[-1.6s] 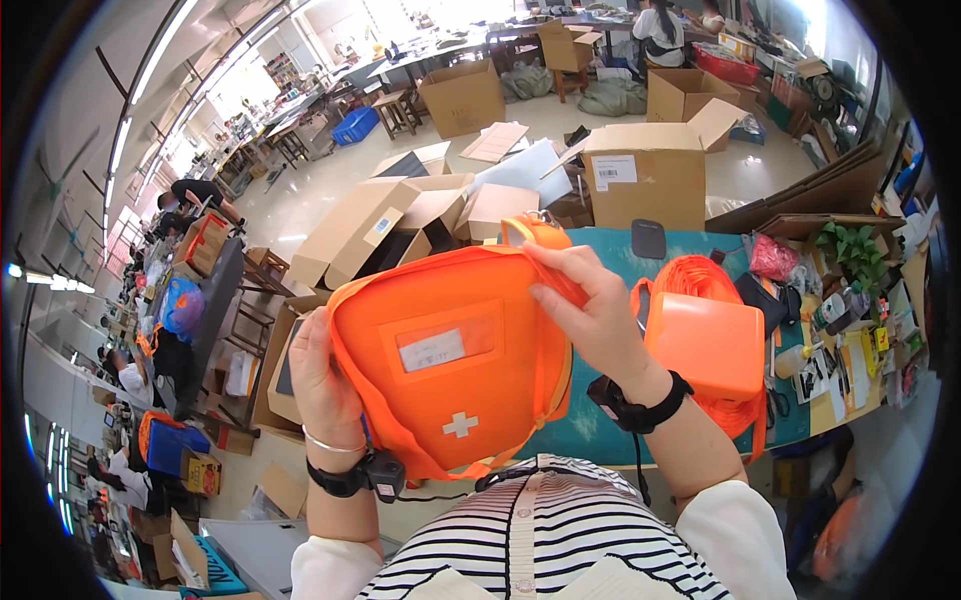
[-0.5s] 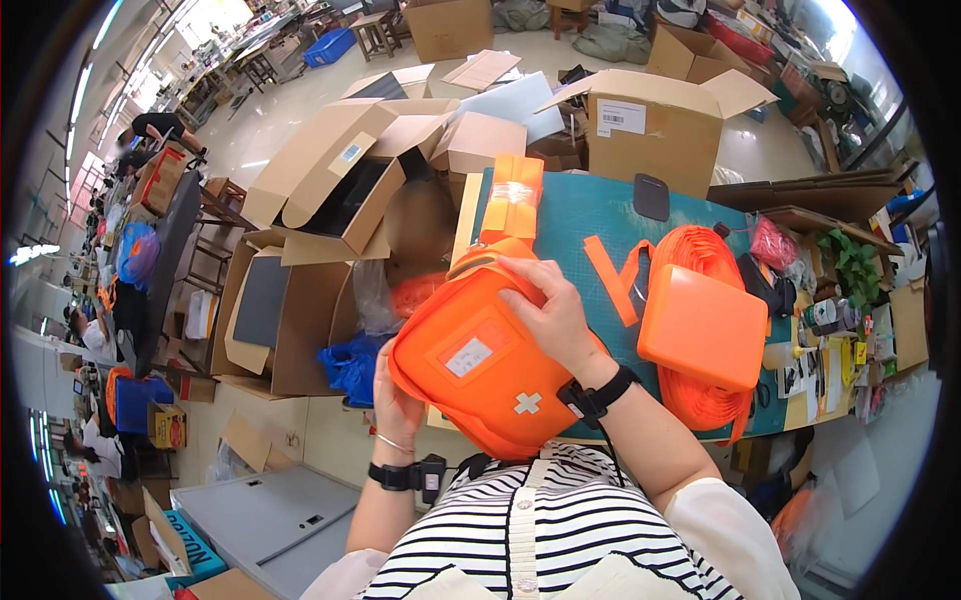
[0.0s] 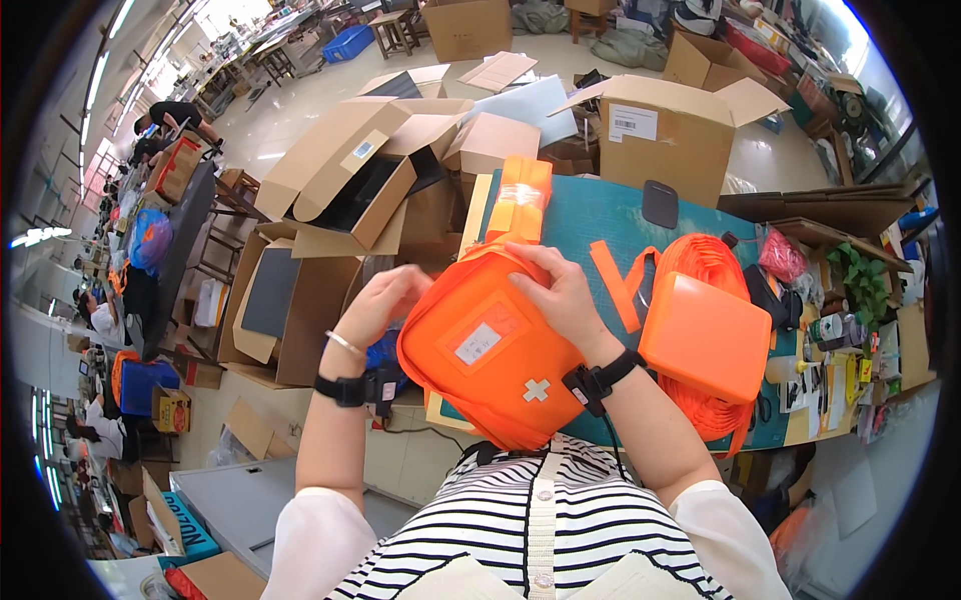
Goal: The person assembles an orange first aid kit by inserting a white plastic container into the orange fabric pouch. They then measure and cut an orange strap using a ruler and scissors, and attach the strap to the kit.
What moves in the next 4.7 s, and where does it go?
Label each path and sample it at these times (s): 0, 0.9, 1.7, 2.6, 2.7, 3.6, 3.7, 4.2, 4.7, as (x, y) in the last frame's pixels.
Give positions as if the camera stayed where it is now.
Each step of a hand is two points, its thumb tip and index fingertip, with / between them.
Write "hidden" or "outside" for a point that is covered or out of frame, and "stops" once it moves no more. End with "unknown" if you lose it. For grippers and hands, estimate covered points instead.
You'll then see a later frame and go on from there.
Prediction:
orange first aid pouch: (493, 352) (505, 341) (507, 341) (504, 347) (505, 347) (496, 353) (496, 352) (495, 353) (535, 328)
orange zipper strip: (428, 300) (519, 248) (537, 261) (533, 259) (534, 260) (530, 270) (530, 269) (534, 275) (567, 255)
left hand: (414, 277)/(436, 282) (513, 273)/(522, 246) (513, 272)/(520, 244) (511, 283)/(521, 251) (513, 283)/(523, 250) (507, 286)/(514, 255) (507, 286)/(513, 254) (510, 286)/(516, 254) (532, 278)/(536, 216)
right hand: (514, 279)/(510, 247) (562, 273)/(550, 260) (568, 310)/(567, 291) (565, 282)/(560, 277) (565, 283)/(562, 276) (548, 289)/(549, 284) (550, 289)/(551, 288) (554, 284)/(551, 286) (594, 268)/(601, 267)

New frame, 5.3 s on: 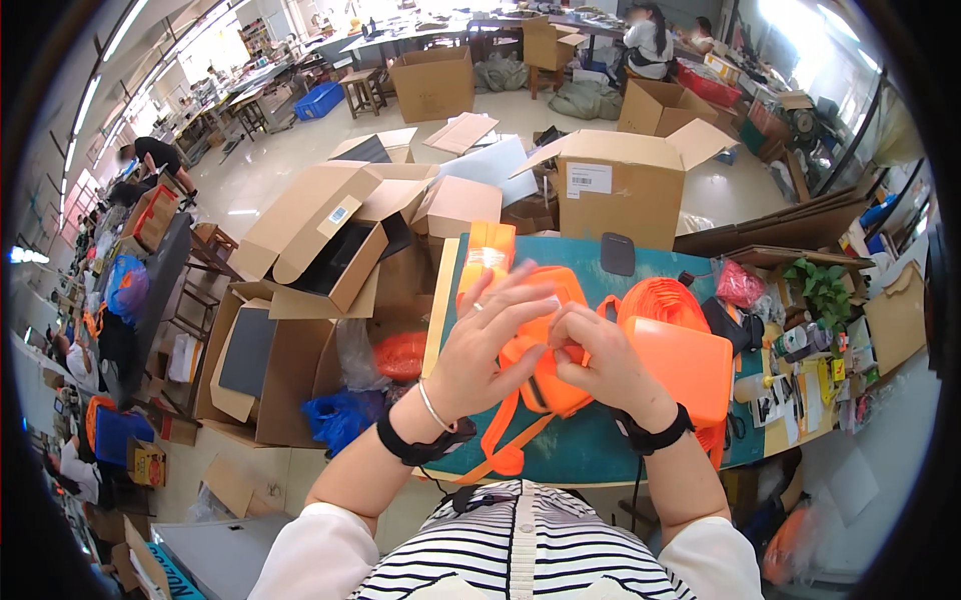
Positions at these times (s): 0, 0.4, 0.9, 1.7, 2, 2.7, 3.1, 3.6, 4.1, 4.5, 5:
orange zipper strip: (503, 420) (499, 456) (586, 469) (668, 458) (668, 454) (655, 460) (648, 471) (647, 483) (647, 478) (650, 472) (650, 466)
black-handled scissors: (733, 426) (733, 426) (733, 426) (722, 411) (758, 436) (684, 493) (689, 496) (682, 492) stops
left hand: (532, 346)/(552, 307) (553, 399)/(552, 386) (606, 426)/(605, 427) (659, 455)/(659, 456) (657, 450)/(655, 451) (640, 463)/(641, 461) (636, 473)/(633, 473) (656, 490)/(649, 485) (652, 487)/(650, 483) (657, 480)/(655, 474) (655, 475)/(654, 469)
right hand: (560, 354)/(566, 342) (573, 404)/(582, 395) (623, 433)/(635, 430) (724, 433)/(731, 422) (753, 453)/(759, 439) (685, 523)/(685, 498) (686, 527)/(700, 506) (686, 524)/(704, 501) (684, 529)/(707, 495) (688, 522)/(711, 491) (688, 520)/(710, 491)

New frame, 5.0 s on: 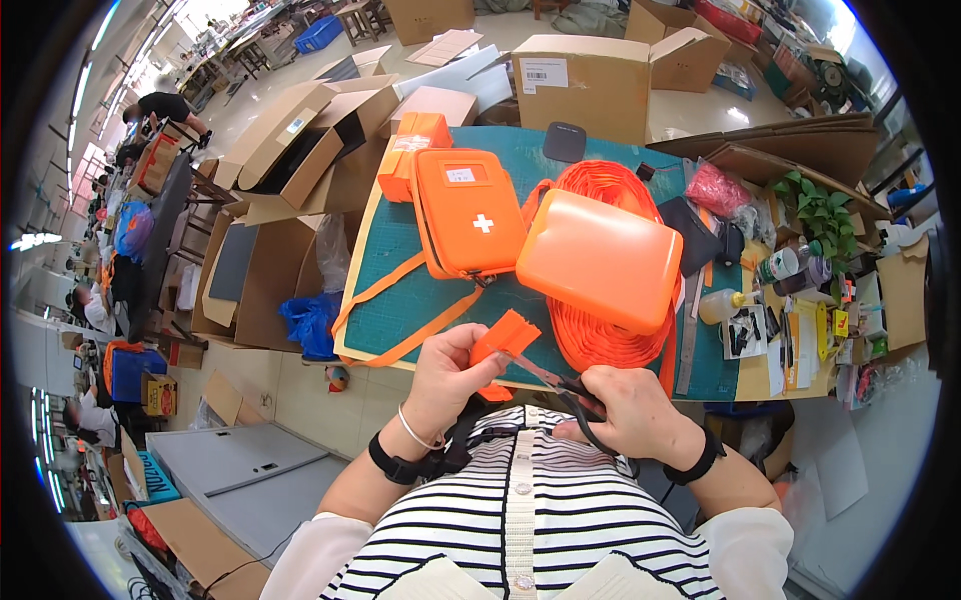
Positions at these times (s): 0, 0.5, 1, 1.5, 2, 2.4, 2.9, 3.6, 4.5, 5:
orange zipper strip: (499, 343) (496, 352) (501, 360) (497, 382) (501, 390) (495, 396) (491, 399) (500, 399) (506, 412) (524, 398)
black-handled scissors: (565, 390) (562, 391) (554, 393) (553, 398) (543, 400) (544, 405) (543, 408) (543, 406) (546, 409) (691, 379)
left hand: (505, 358)/(504, 349) (498, 360)/(502, 358) (504, 363)/(510, 364) (504, 371)/(510, 372) (499, 378)/(503, 383) (500, 382)/(504, 392) (492, 384)/(493, 396) (503, 386)/(512, 388) (516, 396)/(526, 399) (518, 383)/(525, 380)
right hand: (557, 438)/(604, 408) (552, 433)/(600, 410) (543, 439)/(591, 415) (542, 444)/(588, 418) (541, 448)/(585, 417) (545, 454)/(587, 422) (543, 458)/(589, 431) (542, 454)/(583, 424) (547, 448)/(583, 427) (675, 391)/(691, 396)

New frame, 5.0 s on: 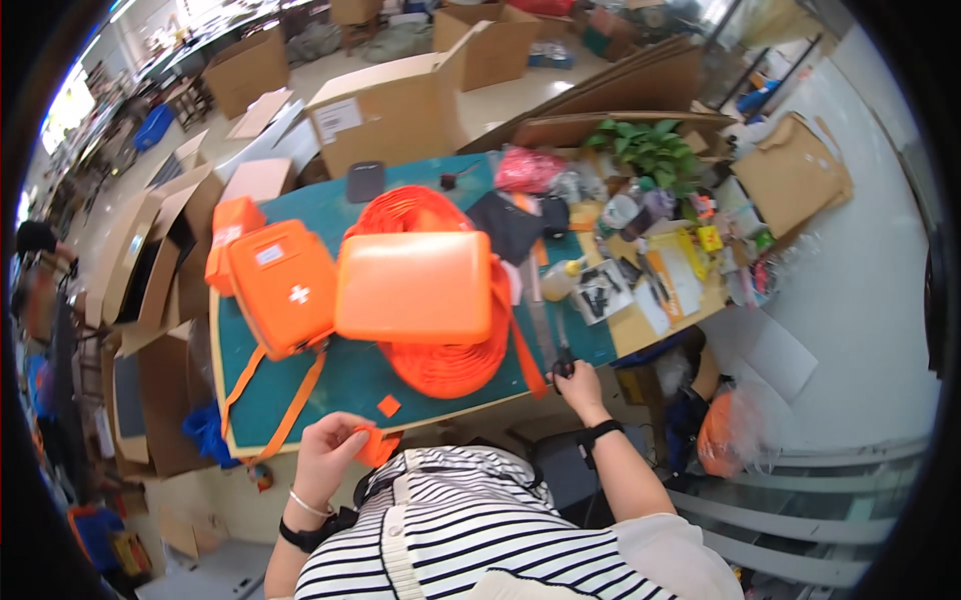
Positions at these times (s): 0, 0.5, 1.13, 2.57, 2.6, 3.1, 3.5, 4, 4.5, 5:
orange zipper strip: (375, 447) (390, 436) (410, 393) (342, 465) (347, 459) (482, 462) (577, 444) (547, 373) (536, 431) (569, 532)
long steel ruler: (538, 315) (538, 315) (538, 315) hidden hidden hidden hidden (533, 331) (529, 369) (541, 423)
coil of orange zipper tape: (428, 294) (428, 293) (435, 285) (458, 265) stops
glossy orange case shell: (413, 286) (413, 286) (423, 274) (442, 252) stops
left hand: (364, 435)/(369, 431) (371, 399)/(375, 400) (402, 336)/(402, 325) (195, 481)/(199, 472) (200, 480)/(204, 471) (306, 437)/(303, 433) (284, 400)/(270, 385) (482, 414)/(488, 395) (513, 376)/(535, 353) (516, 379)/(541, 353)
right hand: (549, 375)/(569, 372) (481, 359)/(499, 351) (489, 326)/(499, 307) (498, 428)/(506, 427) (501, 424)/(509, 422) (705, 458)/(705, 449) (611, 401)/(620, 400) (540, 377)/(554, 371) (539, 431)/(542, 424) (559, 546)/(560, 542)

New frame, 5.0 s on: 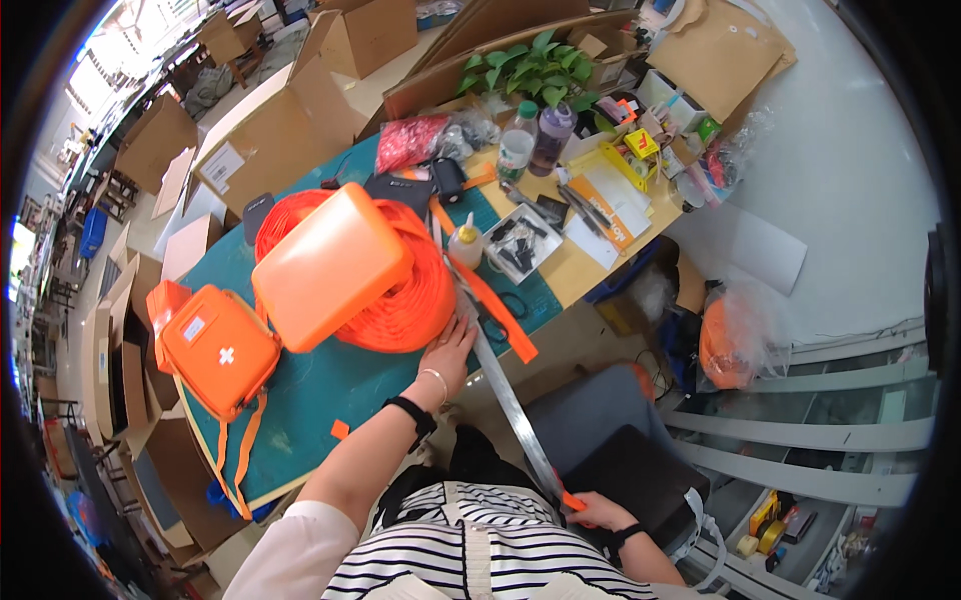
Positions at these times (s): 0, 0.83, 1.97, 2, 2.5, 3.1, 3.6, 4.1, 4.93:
orange zipper strip: (572, 501) (544, 518) (438, 360) (434, 367) (294, 481) (283, 464) (293, 460) (307, 460) (364, 419)
long steel ruler: (508, 397) (475, 376) (353, 415) (352, 414) (376, 403) stops
left hand: (458, 364)/(475, 329) (344, 497)/(340, 487) (281, 477)/(269, 476) (282, 478)/(268, 475) (288, 476)/(290, 467) (268, 475)/(254, 469) (297, 492)/(278, 473) (297, 495)/(275, 472) (284, 492)/(269, 471)
right hand: (564, 518)/(565, 513) (561, 460)/(542, 461) (433, 362)/(432, 350) (428, 370)/(428, 359) (283, 471)/(291, 468) (299, 449)/(308, 444) (308, 446)/(314, 439) (337, 455)/(346, 447) (482, 340)/(495, 335)

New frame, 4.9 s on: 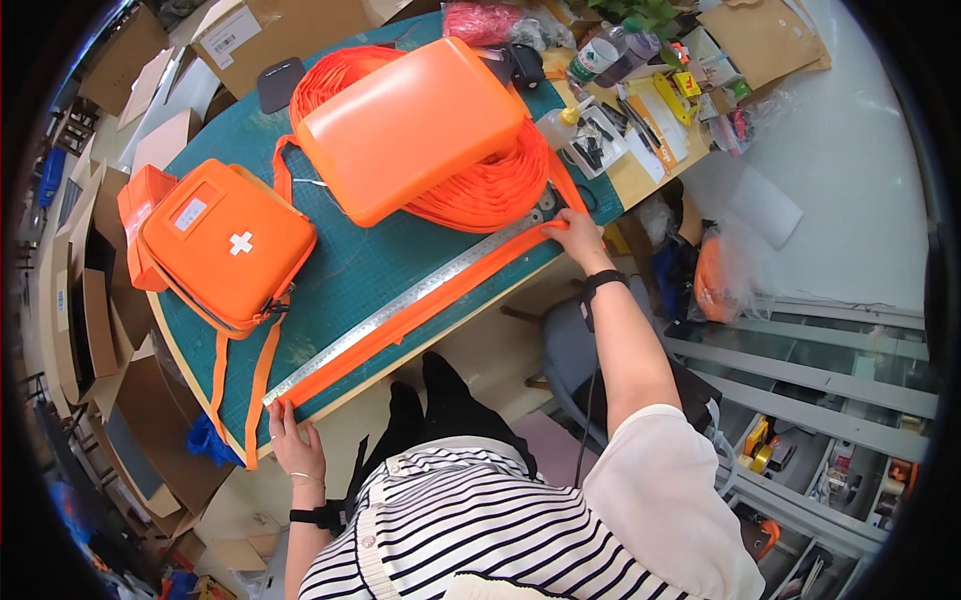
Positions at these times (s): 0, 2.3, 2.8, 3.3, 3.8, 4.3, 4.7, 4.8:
orange zipper strip: (413, 318) hidden hidden (808, 186) (712, 92) (683, 111) (679, 122) (676, 126)
long steel ruler: (413, 297) (601, 143) (524, 70) (509, 72) stops
small shiny lighter: hidden hidden hidden hidden hidden (676, 66) (700, 64) (693, 89)
right hand: (544, 233)/(556, 229) (648, 235)/(652, 233) (574, 150)/(576, 144) (692, 144)/(688, 145) (677, 75)/(680, 80) (676, 69)/(679, 72) (704, 70)/(703, 69) (698, 89)/(693, 84)

